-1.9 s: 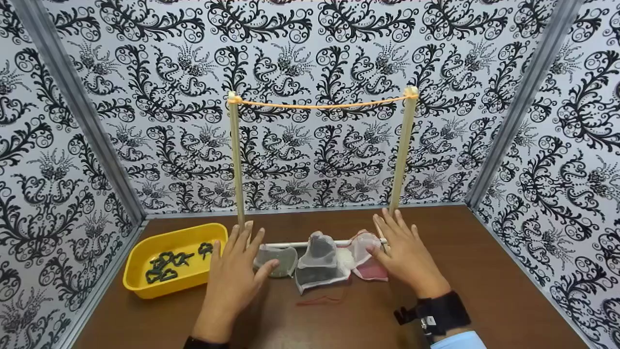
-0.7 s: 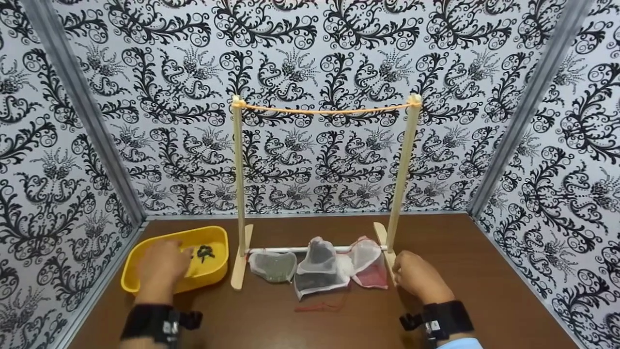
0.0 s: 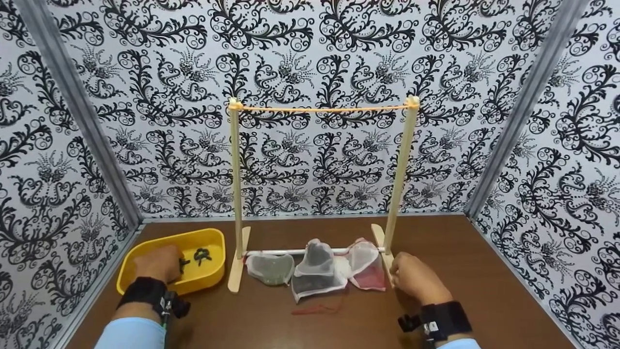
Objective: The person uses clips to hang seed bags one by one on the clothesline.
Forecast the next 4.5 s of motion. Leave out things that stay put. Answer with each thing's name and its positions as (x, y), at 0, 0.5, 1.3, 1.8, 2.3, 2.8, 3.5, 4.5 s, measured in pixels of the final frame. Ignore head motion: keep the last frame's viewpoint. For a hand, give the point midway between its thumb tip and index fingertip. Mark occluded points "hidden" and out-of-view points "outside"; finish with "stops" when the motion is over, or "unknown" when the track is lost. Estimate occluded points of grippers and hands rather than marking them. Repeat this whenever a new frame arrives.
small mesh bag of dark seeds: (315, 259) (315, 259) (315, 259) (315, 259) (315, 259) (315, 259) (321, 256) (299, 234)
dark green clip: (183, 263) (184, 253) (249, 236) (318, 254) (326, 259) (336, 252) (344, 250) (351, 214)
left hand: (180, 272) (185, 262) (256, 236) (322, 256) (330, 262) (318, 245) (315, 246) (297, 212)
right hand: (395, 280) (395, 280) (375, 251) (337, 254) (332, 262) (343, 253) (350, 252) (358, 217)

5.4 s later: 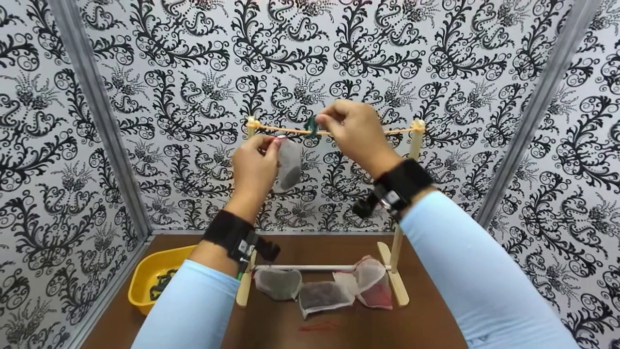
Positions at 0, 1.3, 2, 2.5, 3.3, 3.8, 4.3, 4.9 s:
small mesh bag of dark seeds: (288, 166) (292, 180) (287, 183) stops
dark green clip: (312, 126) (293, 144) (288, 154) stops
dark green clip: (156, 292) (156, 292) (156, 292) (156, 292) hidden hidden (180, 290) (216, 236)
left hand: (282, 145) (284, 158) (264, 189) (225, 229) (175, 284) (174, 281) (179, 273) (225, 236)
right hand: (320, 125) (305, 140) (348, 205) (382, 247) (398, 288) (402, 295) stops

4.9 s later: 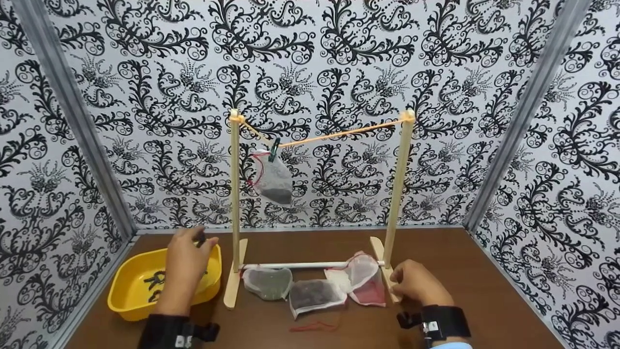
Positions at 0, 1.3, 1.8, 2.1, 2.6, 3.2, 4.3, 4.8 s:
mesh bag of green seeds: (267, 282) (267, 282) (267, 282) (267, 282) (267, 282) (272, 283) (273, 273) (294, 214)
dark green clip: (200, 238) (287, 254) (318, 264) (319, 262) (342, 247) (351, 244) (352, 243) (350, 221)
left hand: (211, 235) (294, 251) (322, 265) (322, 264) (267, 266) (246, 286) (264, 260) (286, 203)
right hand: (398, 294) (361, 251) (323, 268) (325, 266) (352, 246) (359, 244) (360, 242) (359, 219)

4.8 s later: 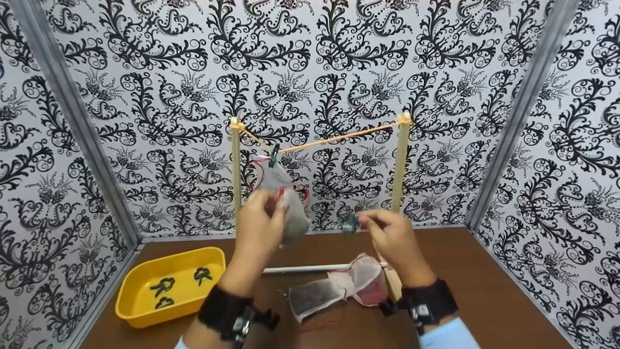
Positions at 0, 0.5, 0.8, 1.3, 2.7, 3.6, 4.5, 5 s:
mesh bag of green seeds: (294, 217) (300, 190) (307, 185) (304, 180) (311, 197) stops
dark green clip: (351, 223) (339, 148) (324, 137) (314, 143) (312, 167) stops
dark green clip: (163, 286) (163, 286) (163, 286) (163, 286) (163, 286) hidden hidden (177, 263)
left hand: (287, 207) (301, 172) (304, 167) (304, 167) (302, 199) (170, 266) unknown
right hand: (359, 221) (349, 149) (332, 134) (319, 139) (366, 217) (391, 278) (396, 285) (396, 286)

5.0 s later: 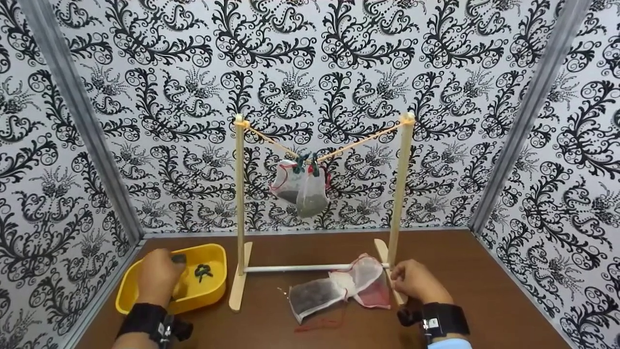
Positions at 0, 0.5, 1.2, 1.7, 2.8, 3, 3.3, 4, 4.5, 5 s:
mesh bag of brown seeds: (316, 298) (316, 298) (316, 298) (316, 298) (316, 298) (316, 298) (316, 298) (316, 298) (316, 298) (332, 287)
dark green clip: (178, 259) (222, 236) (272, 234) (323, 245) (315, 257) (315, 256) (315, 255) (325, 251) (340, 244) (344, 245)
left hand: (181, 269) (222, 241) (269, 243) (316, 251) (322, 256) (318, 256) (313, 255) (315, 260) (339, 295) (327, 285)
right hand: (398, 287) (395, 285) (361, 248) (325, 253) (323, 266) (326, 266) (327, 256) (337, 254) (350, 251) (354, 249)

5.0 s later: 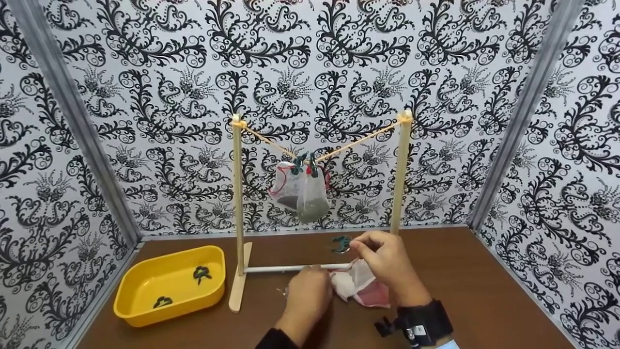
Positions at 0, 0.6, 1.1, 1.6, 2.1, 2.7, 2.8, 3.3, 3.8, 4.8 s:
mesh bag of brown seeds: (328, 288) (270, 246) (257, 195) (265, 179) (269, 184) (278, 186) (278, 188) (284, 194) stops
dark green clip: (342, 244) (337, 231) (322, 158) (287, 139) (280, 145) (278, 150) (282, 153) stops
left hand: (326, 285) (269, 229) (258, 168) (267, 155) (271, 156) (272, 166) (272, 169) (254, 211) (238, 243) (181, 276)
right hand: (352, 249) (349, 234) (336, 161) (297, 137) (287, 145) (292, 151) (298, 150) (353, 202) (376, 245) (398, 290)

